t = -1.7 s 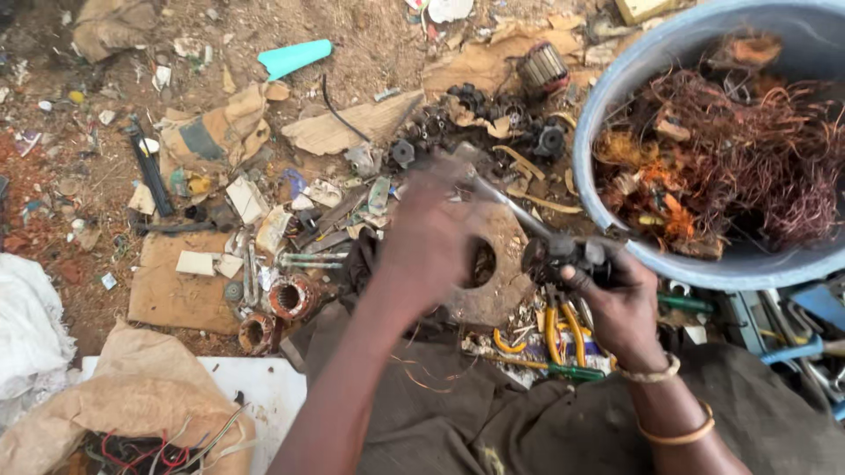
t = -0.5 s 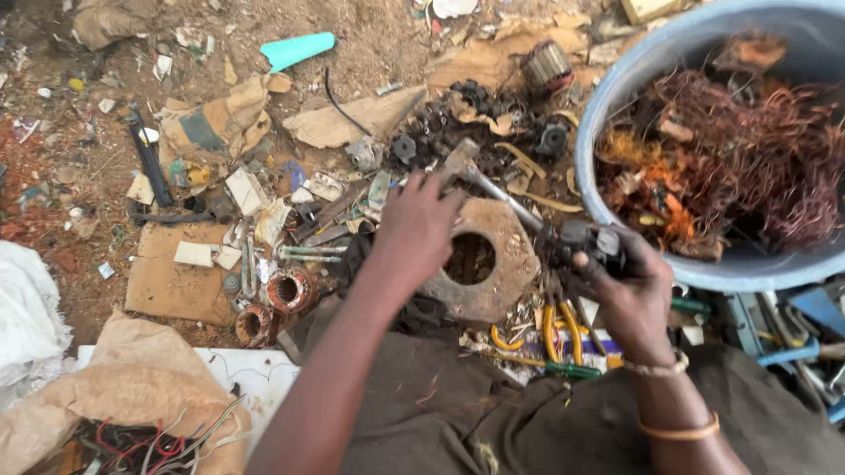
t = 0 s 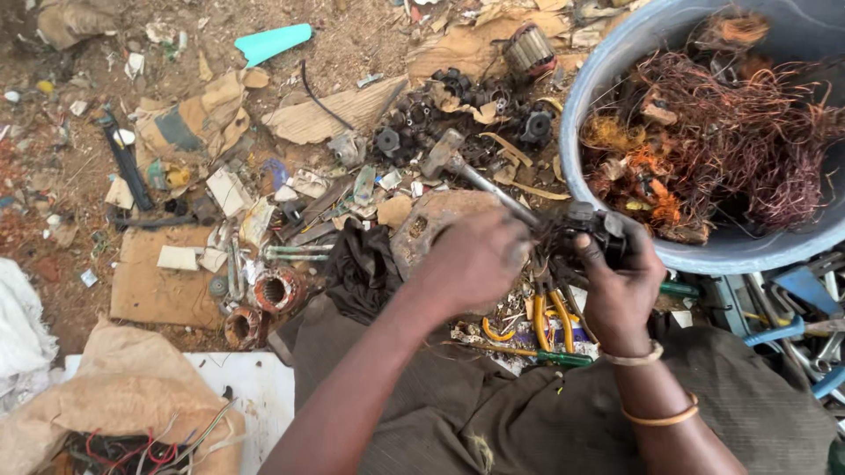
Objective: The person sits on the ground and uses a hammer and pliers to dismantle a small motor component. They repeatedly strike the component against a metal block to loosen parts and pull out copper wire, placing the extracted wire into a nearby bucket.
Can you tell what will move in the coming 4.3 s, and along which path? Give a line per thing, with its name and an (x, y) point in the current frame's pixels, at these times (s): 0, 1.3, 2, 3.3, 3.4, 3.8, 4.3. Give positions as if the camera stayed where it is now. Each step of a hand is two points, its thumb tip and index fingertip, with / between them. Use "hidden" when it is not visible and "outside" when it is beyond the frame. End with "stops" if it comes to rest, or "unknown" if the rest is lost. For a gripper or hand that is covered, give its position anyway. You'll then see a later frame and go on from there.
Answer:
black motor stator: (582, 235) (569, 242) (584, 243) (607, 226) (606, 229) (595, 233) (591, 240)
thin copper wire strand: hidden (448, 387) (422, 355) hidden hidden (464, 242) (560, 279)
left hand: (518, 248)/(527, 234) (448, 214)/(460, 177) (506, 231)/(509, 229) (497, 242)/(490, 227) (472, 228)/(464, 220) (555, 266)/(543, 250) (547, 268)/(544, 253)
right hand: (581, 239)/(600, 218) (567, 251)/(573, 226) (584, 247)/(599, 222) (605, 232)/(622, 210) (600, 231)/(621, 209) (595, 241)/(619, 215) (601, 244)/(612, 217)

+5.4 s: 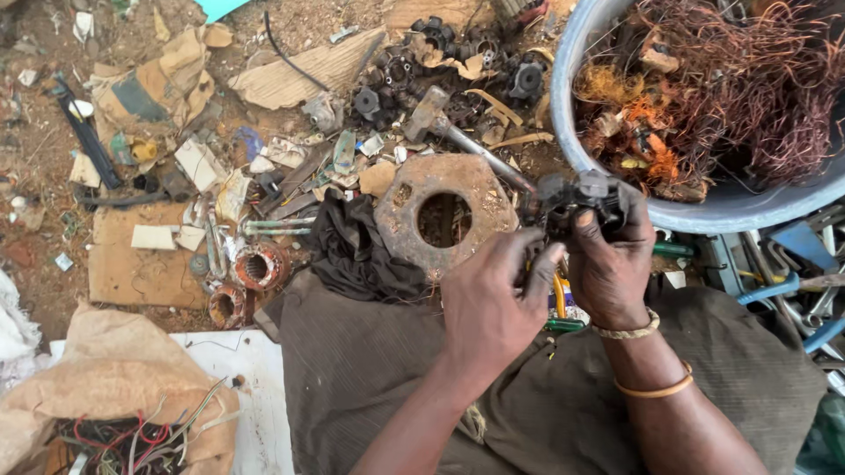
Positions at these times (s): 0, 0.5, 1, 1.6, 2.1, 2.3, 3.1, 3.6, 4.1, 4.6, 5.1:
black motor stator: (574, 206) (558, 204) (513, 202) (510, 226) (509, 220) (501, 220) (491, 224) (448, 188) (681, 227) (683, 227) (678, 203)
thin copper wire strand: hidden (547, 257) hidden hidden hidden hidden hidden hidden hidden (462, 306) hidden
left hand: (556, 252)/(534, 235) (544, 241)/(524, 177) (500, 223)/(483, 181) (481, 248)/(476, 206) (470, 247)/(477, 207) (458, 251)/(468, 204) (463, 249)/(474, 199) (437, 211)/(420, 183) (569, 320)/(529, 250) (477, 342)/(471, 316) (166, 4)/outside
right hand: (585, 212)/(599, 186) (576, 209)/(569, 177) (531, 233)/(516, 228) (546, 251)/(534, 245) (520, 273)/(511, 253) (524, 279)/(506, 249) (530, 258)/(510, 247) (548, 235)/(548, 201) (746, 204)/(684, 175) (738, 205)/(694, 170) (740, 201)/(692, 163)

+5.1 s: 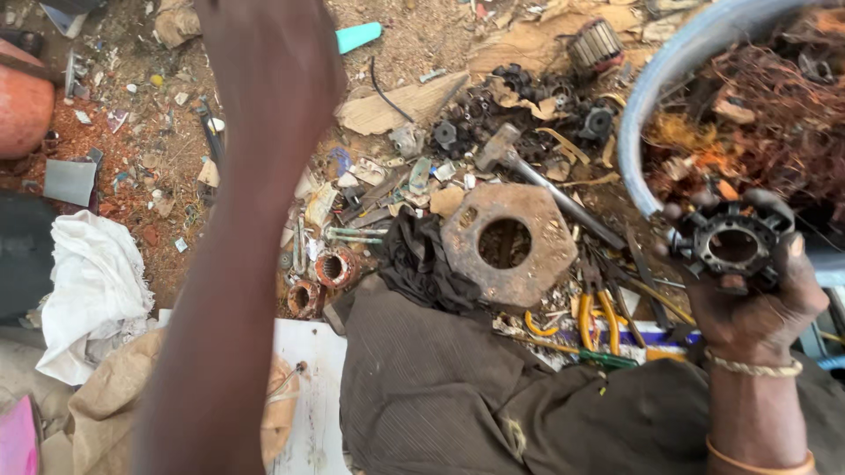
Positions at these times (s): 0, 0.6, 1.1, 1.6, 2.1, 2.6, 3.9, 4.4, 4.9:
black motor stator: (730, 245) (534, 276) (514, 270) (514, 270) (514, 270) (514, 270) (514, 270) (523, 272) (536, 267)
black cloth rag: (422, 264) (424, 273) (417, 257) (410, 240) (397, 211) (381, 226) (428, 216) (363, 207) (363, 207)
left hand: (320, 59)/(314, 17) (417, 255)/(407, 227) (489, 284)/(488, 246) (386, 247)/(420, 217) (322, 202)/(359, 172) (326, 216)/(350, 176) (352, 244)/(379, 208) (395, 277)/(387, 263) outside/(407, 443)
right hand: (794, 249)/(750, 210) (495, 279)/(505, 222) (524, 253)/(556, 196) (397, 224)/(405, 198) (375, 220)/(366, 195) (343, 233)/(355, 207) (364, 210)/(365, 173) (507, 309)/(531, 228) (519, 300)/(537, 229)

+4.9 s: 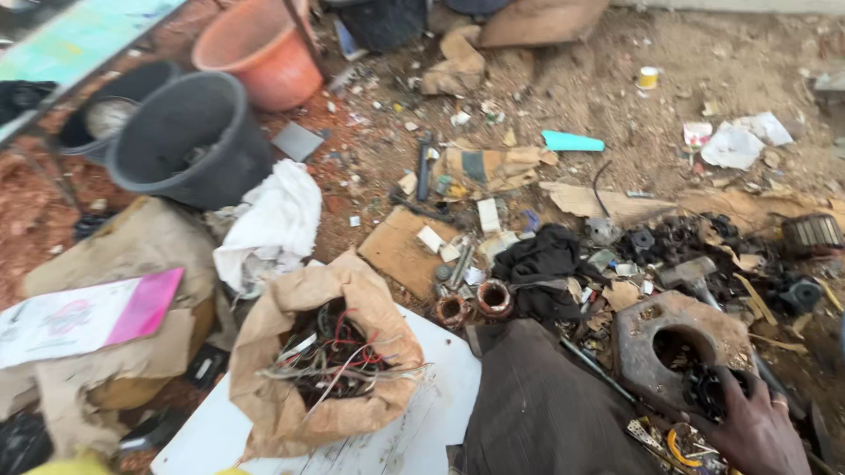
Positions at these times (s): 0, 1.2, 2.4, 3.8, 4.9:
black motor stator: (713, 392) (816, 387) (757, 418) outside outside
left hand: outside (790, 393)/(767, 356) (725, 387)/(717, 375) (840, 414)/(833, 362) outside/(824, 388)
right hand: (682, 415)/(722, 359) outside/(831, 388) (766, 406)/(743, 384) outside/(837, 400) outside

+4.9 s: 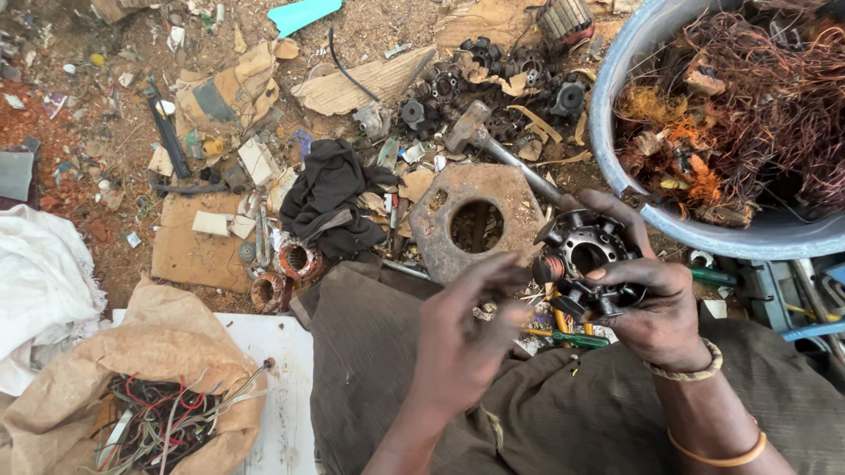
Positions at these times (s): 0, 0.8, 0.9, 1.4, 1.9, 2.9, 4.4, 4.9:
black motor stator: (585, 261) (556, 275) (557, 277) (542, 270) (531, 265) (502, 244) hidden hidden
black cloth rag: (331, 198) (331, 198) (331, 198) (331, 198) (331, 198) (331, 198) (511, 206) (422, 242)
left hand: (531, 316)/(520, 267) (530, 285)/(525, 274) (530, 287)/(523, 281) (516, 285)/(509, 278) (502, 272)/(473, 235) (365, 245)/(352, 232) (557, 268)/(528, 194) (321, 271)/(337, 242)
right hand: (589, 316)/(599, 284) (530, 316)/(545, 229) (539, 320)/(542, 233) (523, 317)/(533, 235) (507, 306)/(532, 224) (483, 288)/(507, 212) (575, 230)/(550, 190) (460, 403)/(437, 338)

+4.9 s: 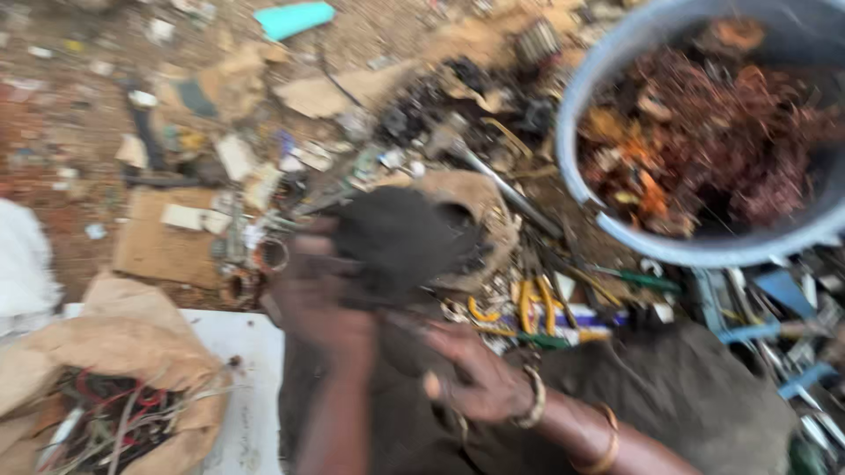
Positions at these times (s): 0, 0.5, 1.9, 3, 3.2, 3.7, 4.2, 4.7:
black motor stator: hidden (459, 242) (453, 244) (452, 230) (454, 229) (450, 231) (432, 238) (443, 267)
black cloth rag: (396, 244) (258, 169) stops
screwdriver with yellow shaft and green handle: hidden hidden (495, 226) (510, 226) (513, 226) (514, 225) (510, 216) (517, 229)
left hand: (298, 263)/(315, 237) (329, 223)/(324, 217) (401, 247)/(435, 216) (435, 261)/(420, 222) (432, 256)/(419, 215) (429, 237)/(405, 214) (439, 252)/(411, 204) (395, 220)/(419, 221)
right hand: (425, 392)/(406, 332) (548, 339)/(548, 337) (489, 243)/(489, 243) (485, 242)/(480, 241) (485, 243)/(485, 235) (483, 242)/(481, 244) (494, 225)/(479, 239) (477, 251)/(469, 234)

